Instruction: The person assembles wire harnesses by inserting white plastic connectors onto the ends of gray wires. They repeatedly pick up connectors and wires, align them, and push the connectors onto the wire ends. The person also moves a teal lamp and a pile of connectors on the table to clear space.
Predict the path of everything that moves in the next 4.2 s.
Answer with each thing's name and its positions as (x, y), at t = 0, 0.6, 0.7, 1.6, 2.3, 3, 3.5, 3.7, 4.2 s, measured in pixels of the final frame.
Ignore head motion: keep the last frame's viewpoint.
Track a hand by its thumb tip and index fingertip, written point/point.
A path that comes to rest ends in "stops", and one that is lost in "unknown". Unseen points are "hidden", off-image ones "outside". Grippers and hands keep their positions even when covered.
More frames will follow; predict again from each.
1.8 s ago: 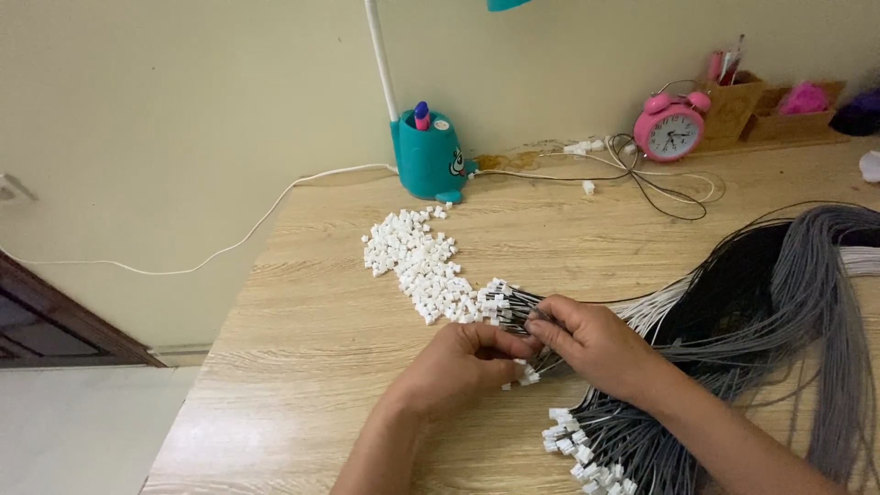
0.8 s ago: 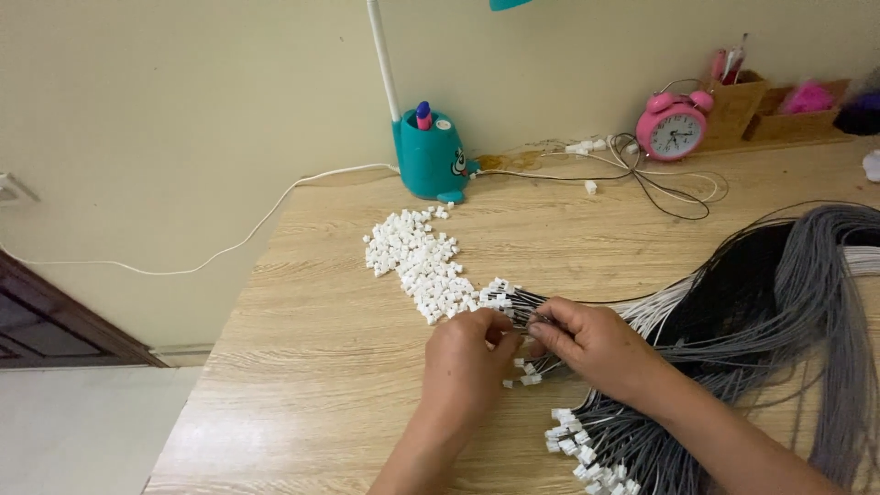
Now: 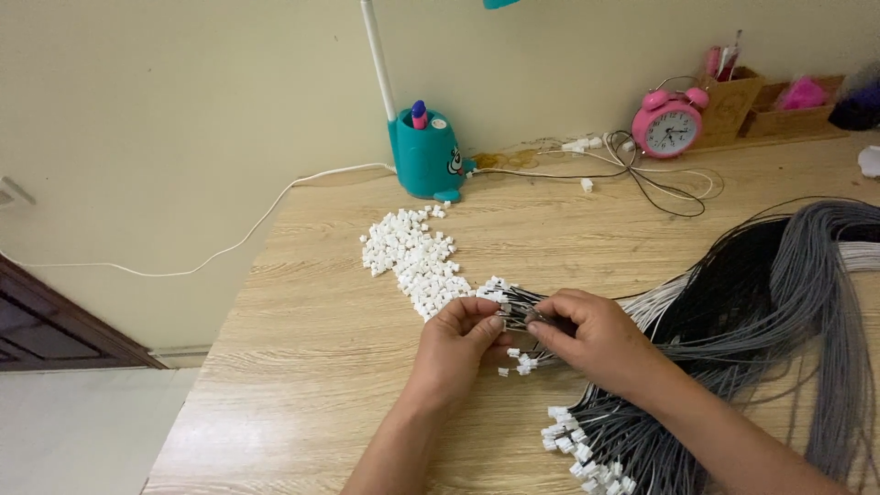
small white plastic connector: (500, 318) (504, 317) (504, 317) (516, 325) (523, 330) (517, 329) (520, 335) hidden hidden
left hand: (500, 320)/(499, 311) (504, 322)/(496, 315) (505, 321)/(496, 315) (515, 326)/(508, 319) (521, 334)/(524, 332) (514, 331)/(518, 328) (522, 340)/(521, 330) (532, 365)/(524, 342) (497, 337)/(491, 333)

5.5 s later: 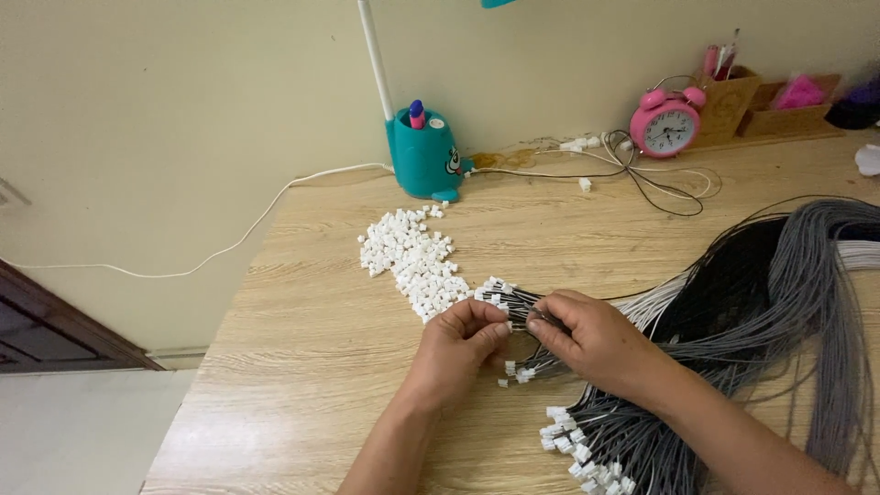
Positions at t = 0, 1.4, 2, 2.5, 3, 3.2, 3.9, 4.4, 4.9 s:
small white plastic connector: (509, 325) (514, 326) (518, 329) (515, 330) (501, 316) (502, 312) (483, 315) (518, 316) (519, 320)
left hand: (507, 327)/(504, 324) (511, 330)/(502, 329) (518, 332)/(508, 332) (512, 339)/(509, 332) (502, 321)/(494, 317) (503, 315)/(499, 317) (479, 323)/(485, 314) (518, 322)/(524, 323) (516, 324)/(518, 328)
right hand: (530, 324)/(540, 333) (534, 331)/(549, 334) (532, 330)/(543, 336) (529, 326)/(523, 324) (525, 328)/(525, 331) (524, 328)/(522, 330) (533, 329)/(531, 317) (532, 331)/(533, 332) (530, 330)/(535, 335)

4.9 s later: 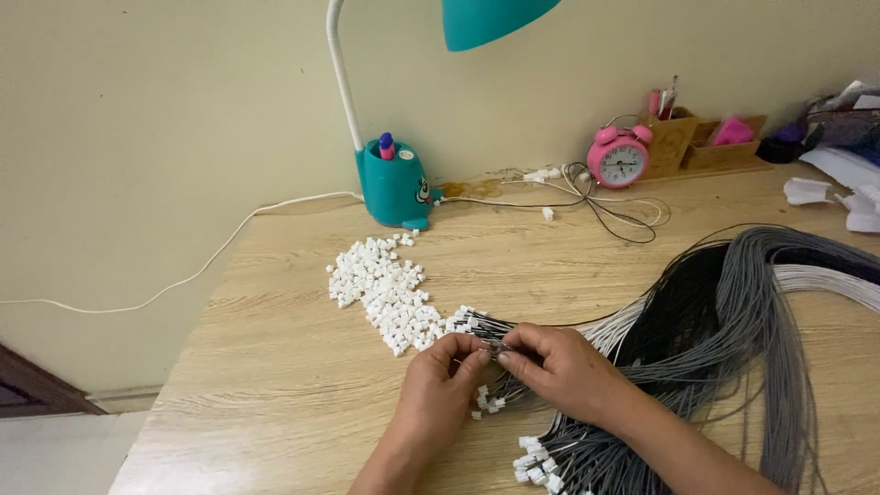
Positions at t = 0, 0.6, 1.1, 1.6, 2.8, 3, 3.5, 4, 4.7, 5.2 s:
left hand: (487, 353)/(489, 357) (487, 354)/(487, 367) (463, 349)/(466, 347) (476, 360)/(466, 359) (477, 361)/(483, 349) (479, 359)/(484, 353) (481, 356)/(483, 351) (485, 358)/(488, 352) stops

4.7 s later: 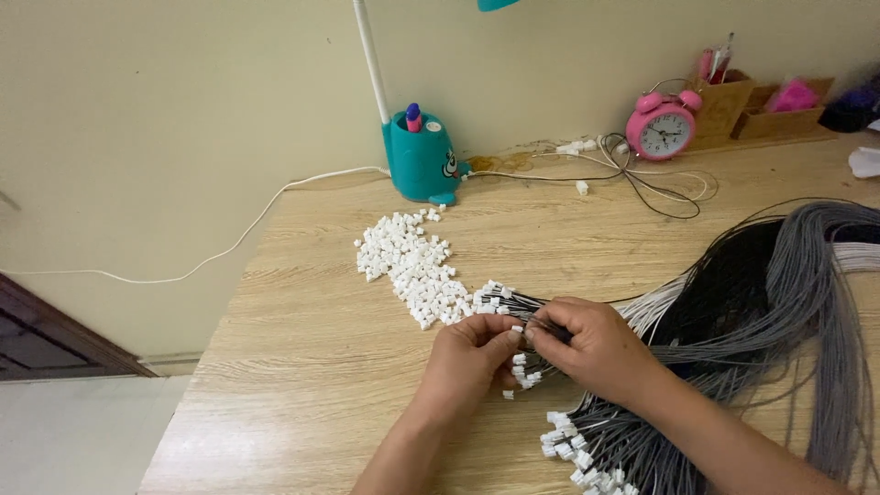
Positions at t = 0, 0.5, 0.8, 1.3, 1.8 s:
left hand: (521, 334)/(523, 333) (519, 336)/(521, 330) (509, 341)/(513, 317) (512, 329)/(511, 315) (520, 327)/(523, 317)
right hand: (529, 334)/(536, 342) (532, 329)/(529, 334) (535, 332)/(522, 331) (530, 339)/(524, 334) (531, 335)/(535, 341)

